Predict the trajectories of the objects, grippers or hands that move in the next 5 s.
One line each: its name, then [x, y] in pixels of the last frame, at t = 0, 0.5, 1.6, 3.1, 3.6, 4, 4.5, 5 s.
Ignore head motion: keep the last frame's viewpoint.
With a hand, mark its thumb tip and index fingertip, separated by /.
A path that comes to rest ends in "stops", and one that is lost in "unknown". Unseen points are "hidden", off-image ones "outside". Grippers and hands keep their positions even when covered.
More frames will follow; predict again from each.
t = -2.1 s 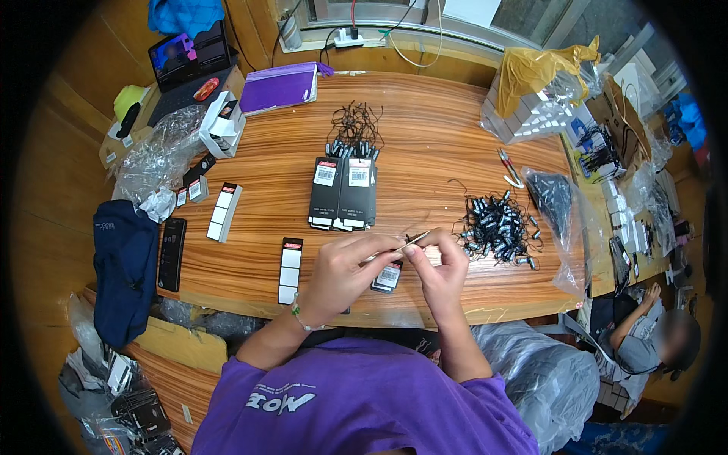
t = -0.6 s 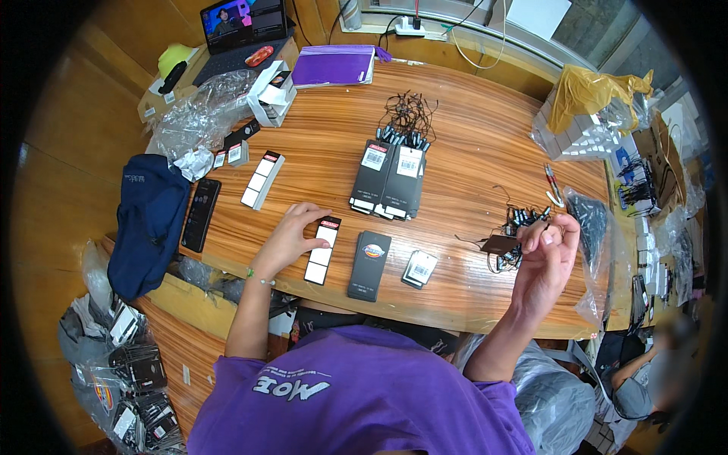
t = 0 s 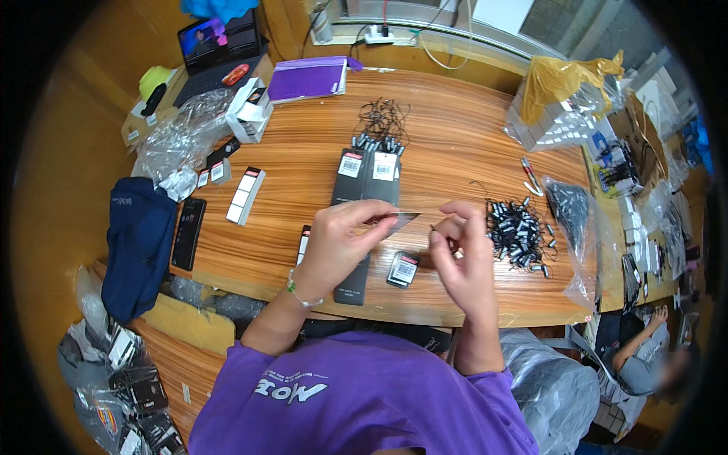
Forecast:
black hang tag: [428, 259] hidden [433, 253] [441, 247] [431, 233] [414, 247] [420, 248] [418, 278]
long white strip tag: [396, 223] [426, 225] hidden hidden hidden hidden hidden hidden
black cord with seal: hidden hidden [438, 219] hidden [427, 228] [422, 223] [423, 223] [428, 245]
left hand: [390, 223]/[390, 211] [420, 231]/[424, 221] [426, 224]/[427, 217] [438, 236]/[438, 225] [431, 234]/[430, 219] [426, 235]/[424, 216] [425, 233]/[422, 217] [425, 253]/[425, 239]
right hand: [436, 236]/[445, 210] [440, 229]/[452, 198] [508, 185]/[500, 181] [534, 219]/[526, 211] [504, 218]/[509, 209] [449, 227]/[454, 220] [440, 228]/[454, 223] [433, 246]/[441, 216]

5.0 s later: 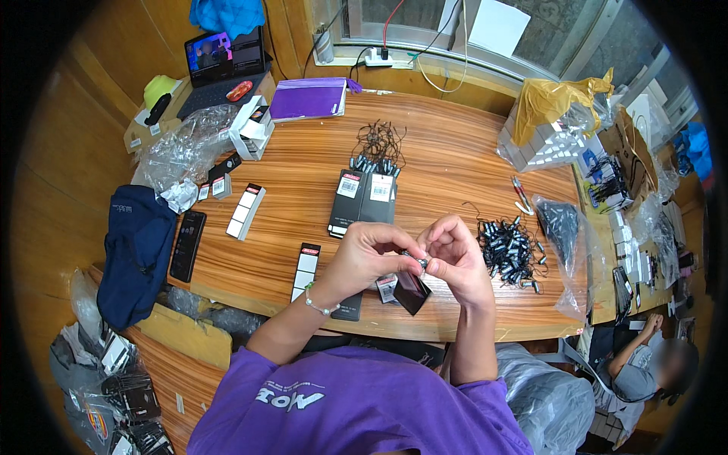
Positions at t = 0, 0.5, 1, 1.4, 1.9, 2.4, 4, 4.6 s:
black hang tag: [412, 293] [404, 267] [407, 263] [389, 244] [378, 224] [378, 204] stops
black hang tag: [348, 307] [348, 307] [348, 307] [348, 307] [348, 307] [348, 307] [348, 279] [382, 281]
black cord with seal: [422, 263] [416, 218] [445, 200] [419, 184] [404, 162] [385, 159] hidden hidden
left hand: [419, 270]/[419, 256] [419, 223]/[417, 201] [406, 243]/[415, 228] [396, 225]/[400, 205] [380, 199]/[381, 189] [376, 195]/[372, 167] [345, 278]/[340, 258] [370, 281]/[371, 260]
right hand: [427, 263]/[434, 236] [428, 234]/[408, 255] [452, 198]/[432, 203] [435, 167]/[413, 173] [460, 84]/[447, 88] [392, 90]/[383, 96] [402, 283]/[403, 271] [425, 277]/[430, 272]

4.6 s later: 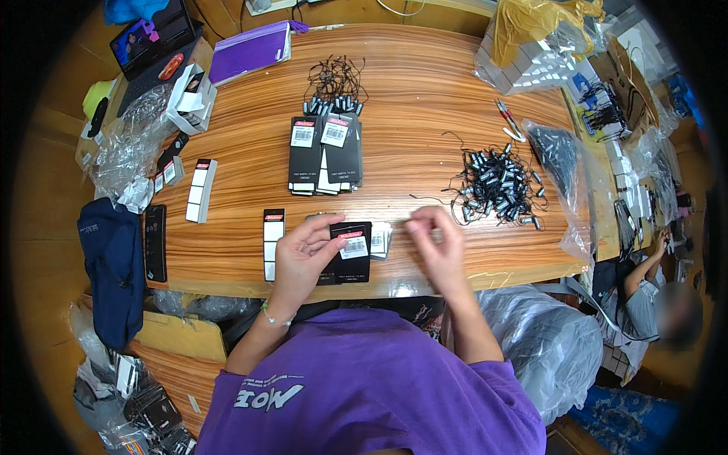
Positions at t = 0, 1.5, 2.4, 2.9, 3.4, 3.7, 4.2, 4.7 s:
black hang tag: [347, 254] [438, 253] [413, 252] [412, 208] [402, 195] [395, 196] [418, 214] hidden
small barcode tag: [353, 243] [444, 244] [425, 236] [411, 195] hidden hidden hidden hidden
black cord with seal: hidden [459, 213] [442, 203] [431, 197] [414, 193] [417, 195] [422, 197] [417, 212]
left hand: [343, 242]/[341, 217] [444, 239]/[449, 234] [420, 229]/[428, 221] [406, 193]/[404, 179] [405, 194]/[401, 189] [402, 196]/[397, 193] [405, 213]/[408, 203] [406, 217]/[409, 200]
right hand: [409, 226]/[414, 219] [468, 213]/[472, 205] [557, 175]/[557, 166] [429, 203]/[435, 205] [418, 199]/[424, 197] [413, 198]/[417, 195] [418, 204]/[424, 192] [508, 167]/[502, 163]

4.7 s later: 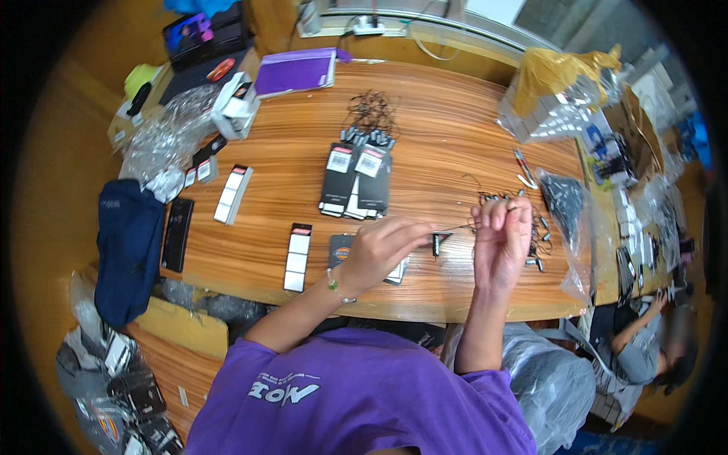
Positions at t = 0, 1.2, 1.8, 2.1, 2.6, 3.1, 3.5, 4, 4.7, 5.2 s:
black hang tag: hidden [442, 220] [434, 217] [435, 222] [435, 236] [436, 250] [429, 248] [440, 274] [416, 249] [429, 237]
long white strip tag: [297, 257] [367, 223] [411, 226] [424, 226] [400, 202] hidden hidden hidden hidden hidden
black cord with seal: [437, 242] hidden hidden hidden [435, 232] [433, 220] [431, 211] [438, 214] [451, 221] [418, 221]
left hand: [425, 246]/[430, 232] [363, 211]/[358, 196] [416, 232]/[418, 221] [415, 234]/[418, 226] [419, 233]/[423, 226] [412, 225]/[418, 224] [418, 220]/[424, 214] [419, 237]/[419, 228] [427, 244]/[427, 224] [418, 227]/[425, 210]
right hand: [518, 210]/[514, 206] [440, 231]/[450, 226] [433, 226]/[442, 226] [431, 226]/[438, 221] [485, 205]/[480, 204] [508, 192]/[499, 189] [505, 198]/[497, 192] [494, 220]/[481, 215] [497, 198]/[491, 187] [474, 208]/[480, 196]

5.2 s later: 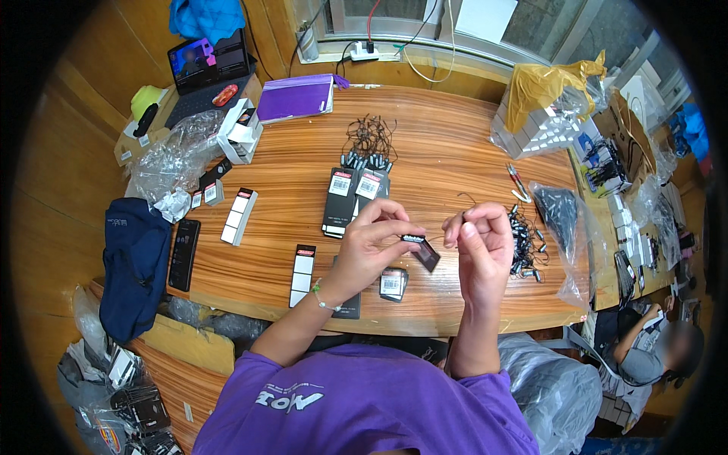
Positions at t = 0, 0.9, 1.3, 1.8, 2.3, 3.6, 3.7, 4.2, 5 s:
black hang tag: [424, 254] [415, 261] [418, 259] [428, 272] [421, 268] [400, 274] [407, 276] [417, 273] [339, 199]
small barcode tag: hidden hidden hidden hidden hidden hidden hidden [425, 259] [337, 183]
black cord with seal: [413, 239] [415, 242] [418, 247] [409, 241] [412, 242] [415, 218] [427, 211] [461, 209] [350, 155]
left hand: [414, 245]/[420, 228] [417, 253]/[427, 239] [409, 256]/[424, 244] [409, 250]/[413, 236] [411, 250]/[418, 238] [410, 224]/[414, 197] [405, 223]/[400, 189] [419, 263]/[411, 230] [344, 195]/[340, 164]
right hand: [464, 224]/[469, 212] [432, 251]/[438, 231] [427, 250]/[434, 231] [425, 251]/[432, 233] [427, 252]/[433, 233] [424, 236]/[411, 248] [440, 224]/[431, 240] [470, 208]/[454, 206] [386, 101]/[375, 116]

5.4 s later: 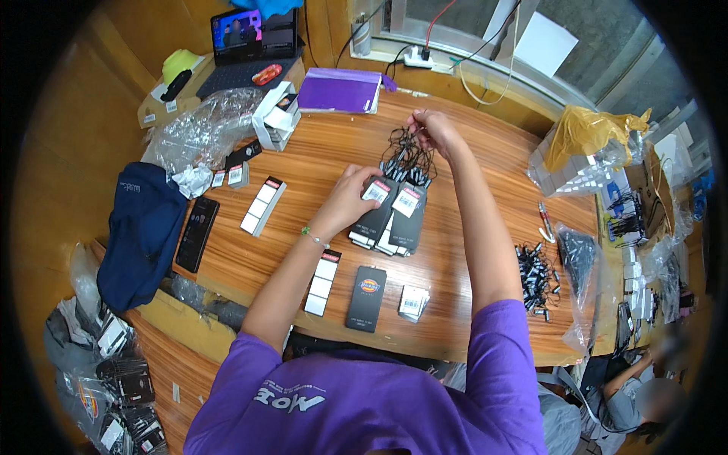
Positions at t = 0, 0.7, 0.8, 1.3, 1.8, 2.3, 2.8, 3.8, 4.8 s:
black hang tag: [365, 299] [365, 299] [365, 299] [370, 299] [370, 306] [397, 311] [420, 327] [481, 316] [467, 329]
small barcode tag: [412, 301] [412, 301] [412, 301] [415, 299] [408, 312] [396, 303] [418, 325] [482, 316] [467, 329]
left hand: [376, 203]/[381, 174] [367, 306]/[371, 268] [366, 305]/[372, 267] [373, 303]/[374, 270] [368, 297]/[378, 279] [389, 301]/[396, 287] [409, 321]/[415, 313] [477, 312]/[484, 308] [464, 325]/[470, 321]
right hand: [416, 110]/[409, 122] [423, 282]/[425, 269] [418, 307]/[424, 287] [418, 305]/[427, 288] [413, 310]/[421, 300] [512, 300]/[514, 297] [519, 304]/[526, 304] [487, 304]/[494, 292] [519, 295]/[527, 291]

